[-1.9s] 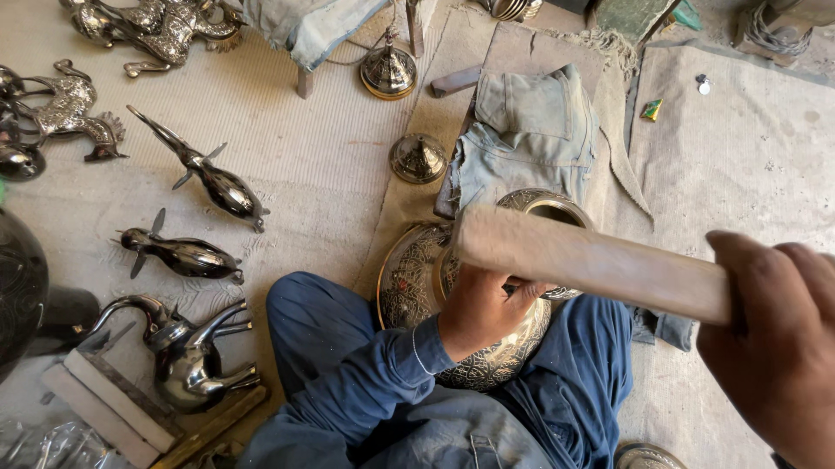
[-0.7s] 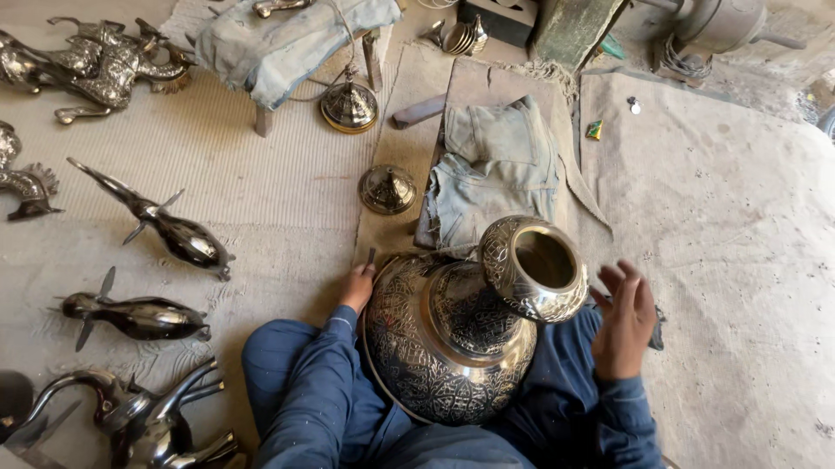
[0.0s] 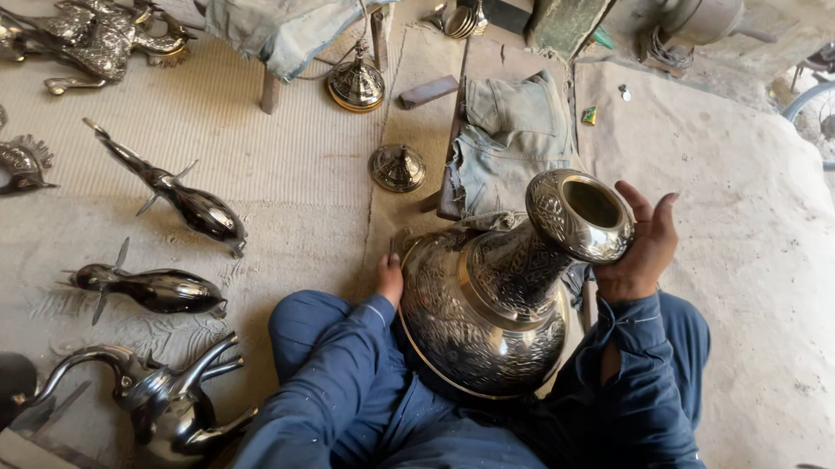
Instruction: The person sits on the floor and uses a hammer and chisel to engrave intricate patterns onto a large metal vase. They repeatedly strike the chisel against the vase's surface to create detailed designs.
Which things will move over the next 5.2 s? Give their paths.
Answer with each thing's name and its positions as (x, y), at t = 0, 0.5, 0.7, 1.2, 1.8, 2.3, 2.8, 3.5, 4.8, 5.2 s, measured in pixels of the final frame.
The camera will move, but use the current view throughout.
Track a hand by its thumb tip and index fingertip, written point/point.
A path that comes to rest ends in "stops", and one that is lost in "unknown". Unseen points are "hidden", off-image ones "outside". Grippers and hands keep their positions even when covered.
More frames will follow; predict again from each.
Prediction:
large engraved metal vase: (502, 289) (501, 285) (503, 283) (509, 254) (517, 250) (521, 194) (516, 202) (545, 236) stops
wooden mallet stick: (588, 300) (588, 300) (588, 300) (588, 300) hidden hidden hidden hidden (704, 255) (631, 236)
small chisel with red band: (391, 253) (381, 265) (385, 265) (396, 236) hidden hidden (324, 313) (329, 290) (527, 244) (519, 257)
left hand: (395, 234)/(388, 234) (385, 256)/(391, 262) (388, 259)/(395, 264) (399, 226)/(404, 234) (303, 312)/(296, 316) (339, 320)/(325, 322) (331, 303)/(311, 302) (332, 281)/(332, 284) (553, 246)/(529, 238) (549, 257)/(528, 248)
right hand: (680, 197)/(615, 184) (646, 186)/(604, 180) (625, 182)/(605, 175) (612, 175)/(612, 165) (600, 193)/(595, 172) (601, 201)/(592, 186) (608, 215)/(588, 204) (631, 338)/(633, 339) (691, 288)/(703, 273) (727, 247)/(684, 211)

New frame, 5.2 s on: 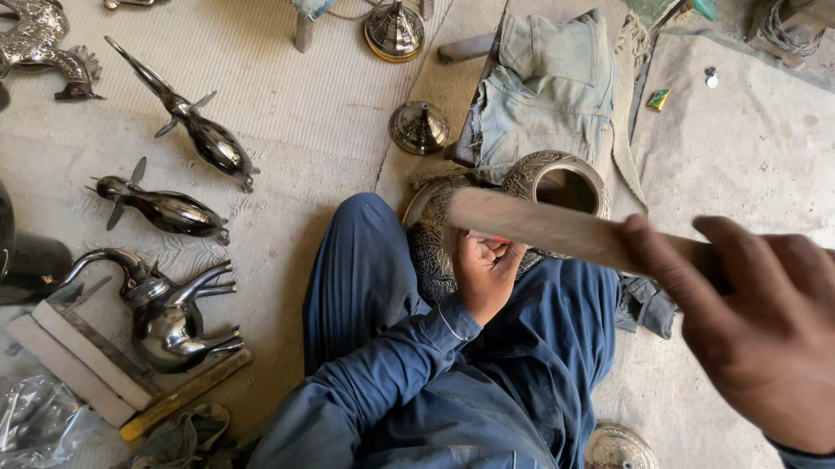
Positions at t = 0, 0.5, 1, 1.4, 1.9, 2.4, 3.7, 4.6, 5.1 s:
wooden mallet stick: (600, 240) (588, 262) (622, 237) (689, 257) (693, 278) (606, 256) (665, 297) (722, 298) (701, 269)
small chisel with red band: (493, 240) (507, 235) (522, 230) (567, 223) (581, 238) hidden (591, 248) (629, 224) (625, 223)
left hand: (525, 246)/(504, 232) (523, 247)/(516, 235) (542, 237)/(535, 224) (573, 241)/(576, 212) (588, 246)/(619, 221) (531, 244)/(524, 231) (580, 267)/(625, 236) (604, 249)/(651, 226) (599, 245)/(637, 220)
right hand: (689, 274)/(644, 223) (612, 283)/(553, 235) (676, 289)/(650, 235) (762, 300)/(749, 265) (762, 316)/(762, 287) (677, 302)/(644, 250) (709, 363)/(733, 332) (635, 330)/(657, 324) (695, 325)/(719, 316)

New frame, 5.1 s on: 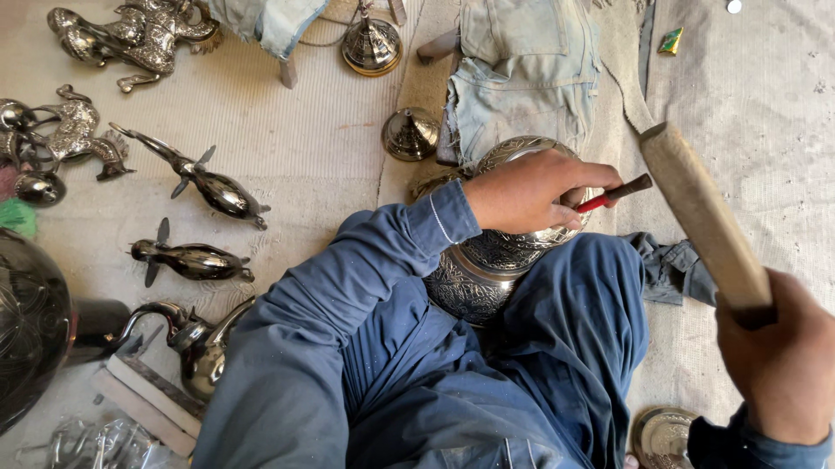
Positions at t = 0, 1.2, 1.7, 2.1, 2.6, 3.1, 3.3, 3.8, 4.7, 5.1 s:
wooden mallet stick: (711, 232) (720, 235) (684, 245) (688, 253) (725, 277) (734, 290) (700, 235) (483, 207) (656, 196) (755, 212)
small chisel with red band: (605, 198) (599, 212) (592, 219) (593, 226) (597, 234) (514, 185) (485, 208) (474, 228) (524, 203) (570, 205)
left hand: (582, 227)/(617, 193) (576, 239)/(610, 204) (572, 243)/(599, 212) (572, 251)/(607, 218) (563, 256)/(605, 226) (534, 204)/(531, 173) (509, 217)/(486, 213) (501, 221)/(482, 210) (534, 221)/(531, 182) (554, 236)/(594, 188)
right hand: (719, 295)/(746, 280) (702, 289)/(730, 282) (693, 295)/(716, 293) (690, 304)/(714, 304) (675, 320)/(698, 324) (649, 320)/(675, 308) (656, 279)/(682, 264) (599, 214)/(531, 178) (775, 220)/(740, 187) (777, 273)/(803, 234)

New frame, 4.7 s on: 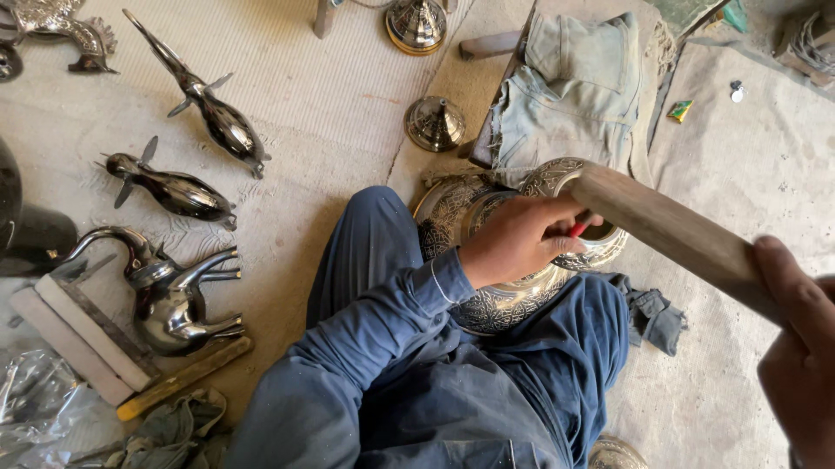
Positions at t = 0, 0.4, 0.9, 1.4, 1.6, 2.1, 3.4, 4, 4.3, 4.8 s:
wooden mallet stick: (691, 250) (773, 286) (717, 247) (587, 242) (607, 273) (675, 241) (710, 175) (720, 176) (707, 197) (692, 169)
small chisel with red band: (581, 227) (620, 240) (586, 220) (509, 249) (523, 244) (566, 229) (579, 175) (587, 181) (585, 185) (573, 191)
left hand: (585, 246)/(594, 209) (593, 264)/(650, 230) (583, 245)/(596, 208) (537, 252)/(527, 243) (536, 254)/(525, 242) (573, 246)/(573, 223) (584, 210)/(586, 180) (584, 218)/(594, 184) (580, 221)/(589, 182) (581, 227)/(575, 202)
right hand: (793, 298)/(772, 262) (777, 343)/(814, 315) (787, 300)/(788, 263) (639, 259)/(605, 211) (617, 275)/(587, 226) (770, 281)/(748, 239) (791, 199)/(768, 157) (786, 230)/(768, 192) (788, 234)/(770, 197) (783, 220)/(768, 176)

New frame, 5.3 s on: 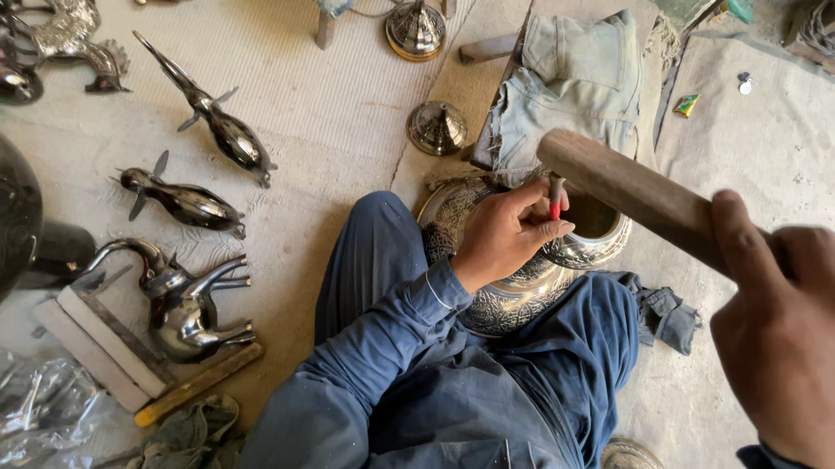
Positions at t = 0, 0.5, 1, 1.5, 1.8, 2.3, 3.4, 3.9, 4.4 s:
wooden mallet stick: (659, 206) (761, 239) (788, 280) (706, 322) (729, 304) (772, 156) (717, 176) (658, 156) (757, 161)
small chisel with red band: (555, 202) (620, 191) (637, 228) (640, 240) (638, 239) (605, 191) (600, 189) (562, 194) (614, 196)
left hand: (570, 226)/(557, 208) (604, 232)/(631, 181) (604, 253)/(647, 231) (597, 260)/(647, 249) (598, 256)/(645, 241) (592, 228)/(610, 188) (600, 223)/(605, 173) (587, 217)/(566, 194) (609, 232)/(621, 196)
right hand: (766, 264)/(743, 211) (737, 310)/(805, 274) (734, 337)/(784, 311) (664, 358)/(718, 345) (695, 347)/(745, 330) (787, 241)/(822, 202) (809, 208)/(793, 171) (775, 199)/(744, 159) (822, 243)/(812, 213)

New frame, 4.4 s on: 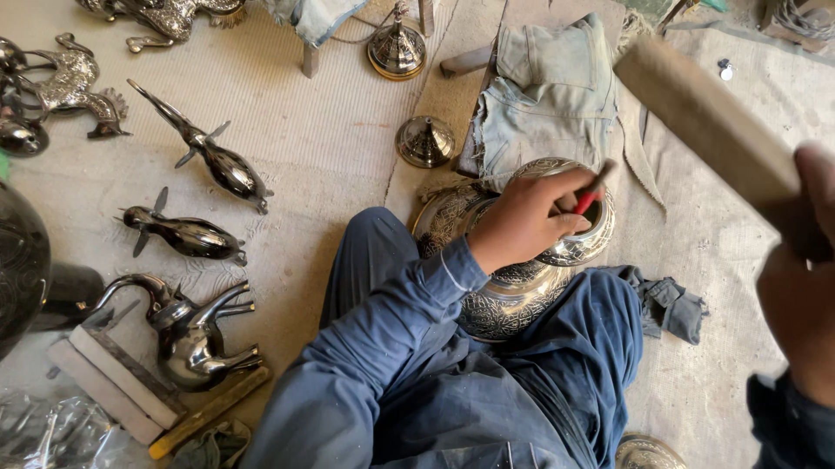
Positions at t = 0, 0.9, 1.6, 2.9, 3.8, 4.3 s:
wooden mallet stick: (724, 146) (728, 225) (714, 287) (723, 220) (645, 309) (646, 306)
small chisel with red band: (591, 193) (570, 192) (608, 213) (449, 175) (385, 205) (381, 208)
left hand: (590, 227)/(597, 192) (573, 223)/(569, 170) (593, 245)/(624, 207) (462, 181)/(448, 172) (387, 212)/(381, 212) (382, 212)/(377, 211)
right hand: (796, 219)/(783, 192) (740, 288)/(769, 255) (689, 335)/(734, 303) (733, 271)/(760, 236) (627, 330)/(650, 335) (630, 325)/(651, 331)

